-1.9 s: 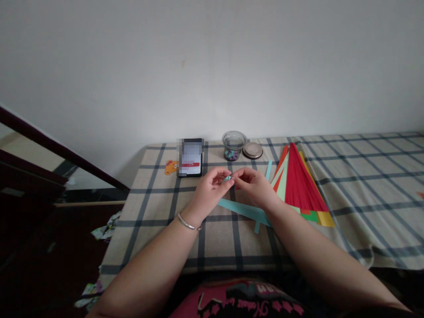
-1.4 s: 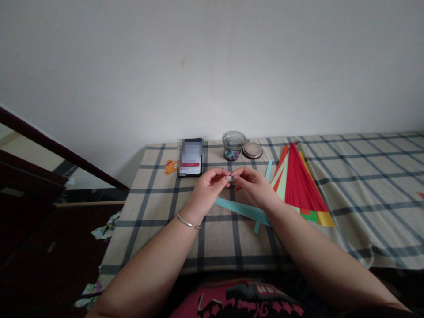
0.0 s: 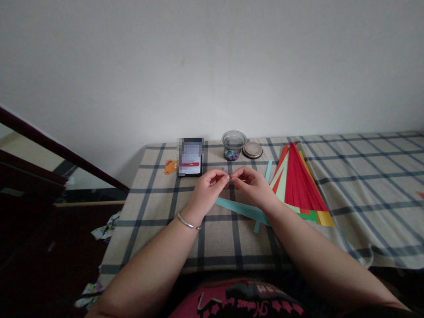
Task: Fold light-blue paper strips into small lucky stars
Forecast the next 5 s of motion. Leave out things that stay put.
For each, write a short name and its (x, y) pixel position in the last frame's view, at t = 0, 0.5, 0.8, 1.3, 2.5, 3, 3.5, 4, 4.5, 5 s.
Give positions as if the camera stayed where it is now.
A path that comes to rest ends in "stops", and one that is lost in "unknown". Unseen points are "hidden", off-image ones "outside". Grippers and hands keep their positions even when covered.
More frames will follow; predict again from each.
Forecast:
light-blue paper strip: (230, 178) (229, 179) (229, 179) (229, 179) (231, 180) (230, 175) (226, 160) (246, 164) (242, 164) (240, 165)

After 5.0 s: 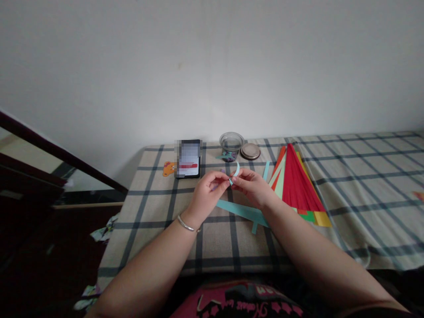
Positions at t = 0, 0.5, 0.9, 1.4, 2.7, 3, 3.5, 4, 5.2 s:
light-blue paper strip: (237, 167) (240, 167) (242, 166) (244, 165) (244, 167) (245, 170) (247, 172) (248, 172) (241, 177)

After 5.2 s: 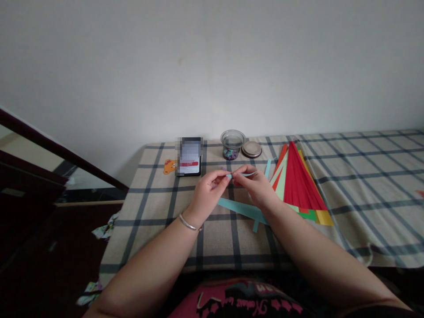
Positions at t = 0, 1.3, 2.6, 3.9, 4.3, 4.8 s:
light-blue paper strip: (242, 175) (234, 179) (243, 178) (242, 174) (247, 172) (245, 172)

